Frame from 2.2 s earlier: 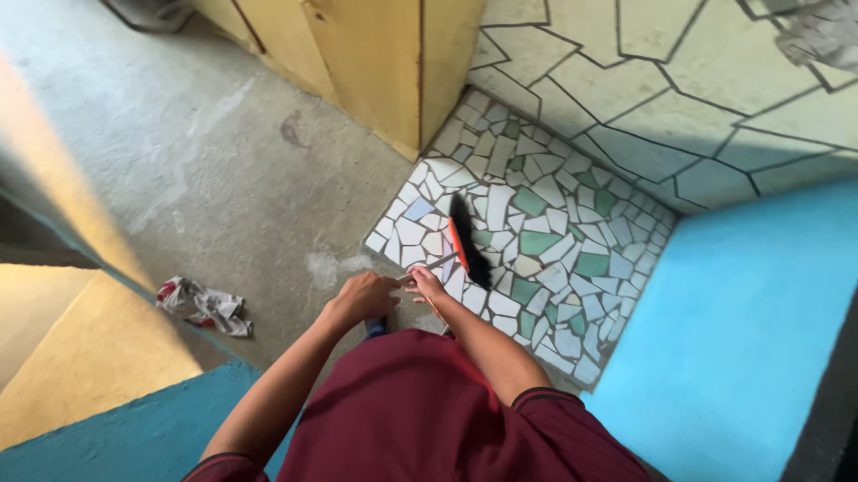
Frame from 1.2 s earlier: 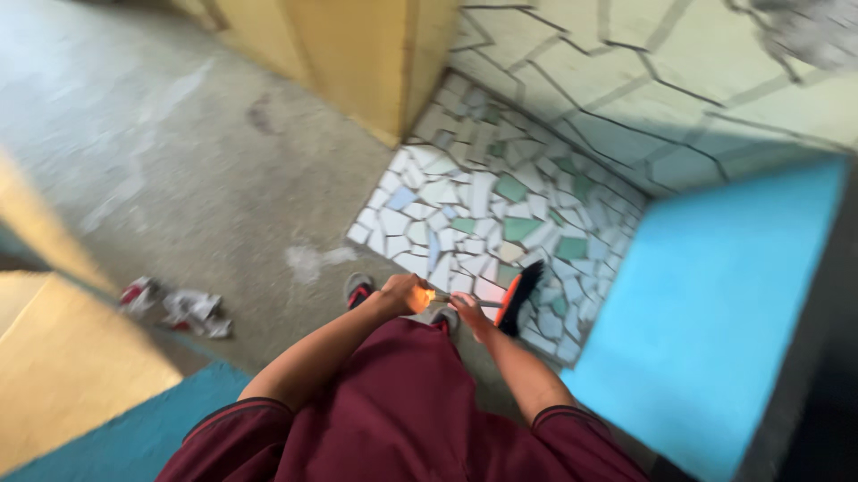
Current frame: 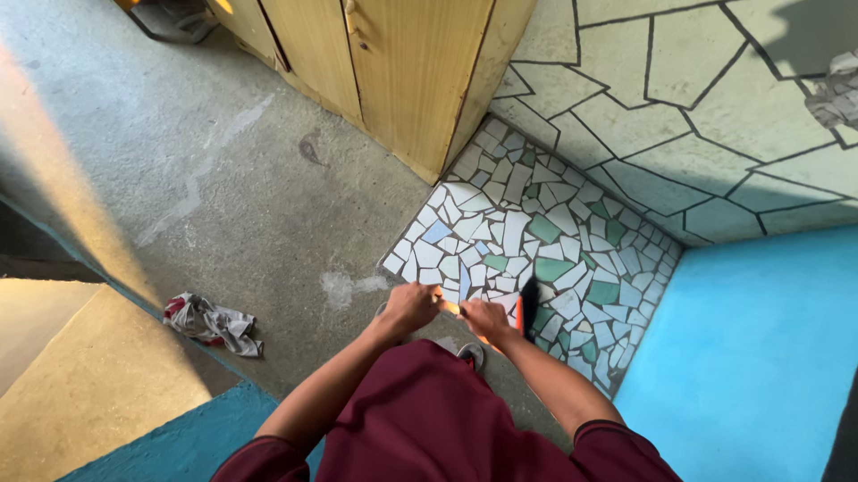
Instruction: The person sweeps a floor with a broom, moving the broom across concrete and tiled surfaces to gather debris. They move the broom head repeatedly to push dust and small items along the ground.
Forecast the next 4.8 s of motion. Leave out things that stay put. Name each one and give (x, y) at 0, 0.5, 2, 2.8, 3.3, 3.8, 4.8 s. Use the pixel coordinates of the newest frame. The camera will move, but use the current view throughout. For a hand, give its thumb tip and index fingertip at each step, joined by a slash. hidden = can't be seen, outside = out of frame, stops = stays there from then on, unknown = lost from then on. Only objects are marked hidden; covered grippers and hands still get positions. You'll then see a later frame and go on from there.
broom with orange head and black bristles: (517, 313) (451, 282) (545, 349) (639, 396) (626, 391) (527, 310) (546, 273)
left hand: (443, 301)/(435, 298) (405, 257)/(397, 263) (463, 352)/(457, 354) (543, 408)/(552, 392) (523, 406)/(530, 390) (461, 358)/(455, 342) (451, 317)/(450, 304)
right hand: (455, 316)/(465, 309) (407, 279)/(407, 272) (502, 357)/(508, 357) (560, 374)/(553, 376) (548, 376)/(549, 380) (463, 320)/(457, 330) (470, 291)/(474, 295)

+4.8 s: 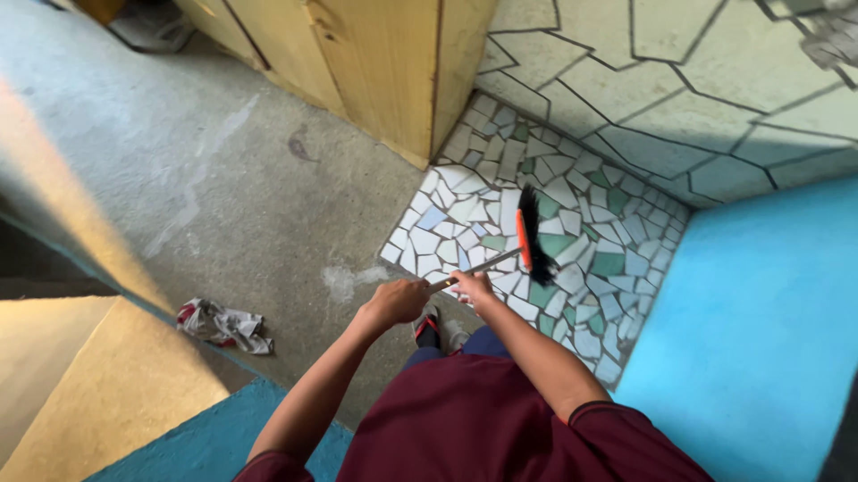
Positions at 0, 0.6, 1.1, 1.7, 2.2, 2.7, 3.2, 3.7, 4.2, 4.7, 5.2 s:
broom with orange head and black bristles: (521, 246) (676, 288) (715, 243) (552, 188) (547, 180) (720, 242) (701, 212) (581, 194) (663, 167) (564, 184) (425, 189)
left hand: (424, 299)/(424, 286) (582, 300)/(580, 296) (640, 273)/(645, 267) (530, 257)/(527, 253) (546, 253)/(533, 260) (663, 276)/(662, 277) (651, 283)/(645, 288) (636, 268)/(633, 272) (622, 243)/(619, 244) (530, 242)/(527, 251) (483, 225)/(481, 240)
right hand: (448, 271)/(454, 275) (595, 283)/(589, 289) (636, 257)/(632, 262) (510, 238)/(505, 241) (515, 237)/(515, 244) (657, 257)/(660, 265) (637, 250)/(644, 258) (563, 249)/(568, 253) (611, 216)/(618, 223) (518, 230)/(517, 240) (442, 230)/(444, 235)

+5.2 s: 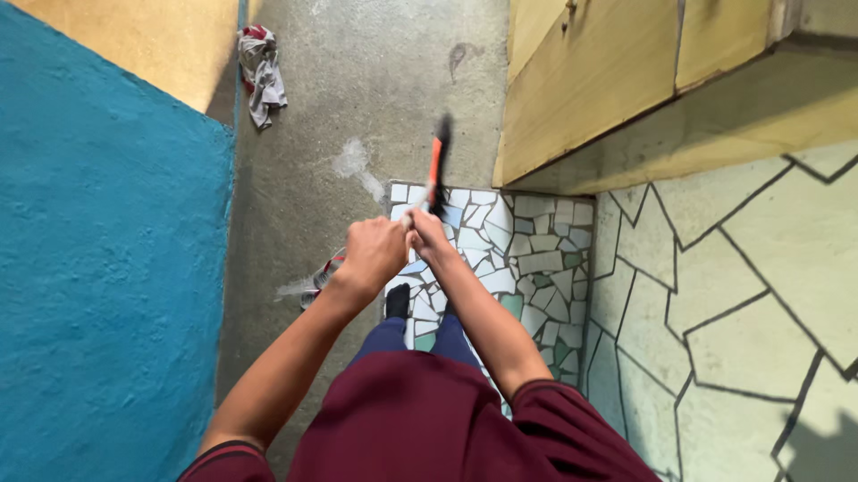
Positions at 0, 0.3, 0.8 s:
broom with orange head and black bristles: (434, 174) (532, 264) (539, 255)
left hand: (410, 236)/(396, 242) (465, 260)/(454, 264) (492, 264)/(485, 266)
right hand: (409, 214)/(405, 218) (473, 255)/(473, 262) (499, 248)/(498, 254)

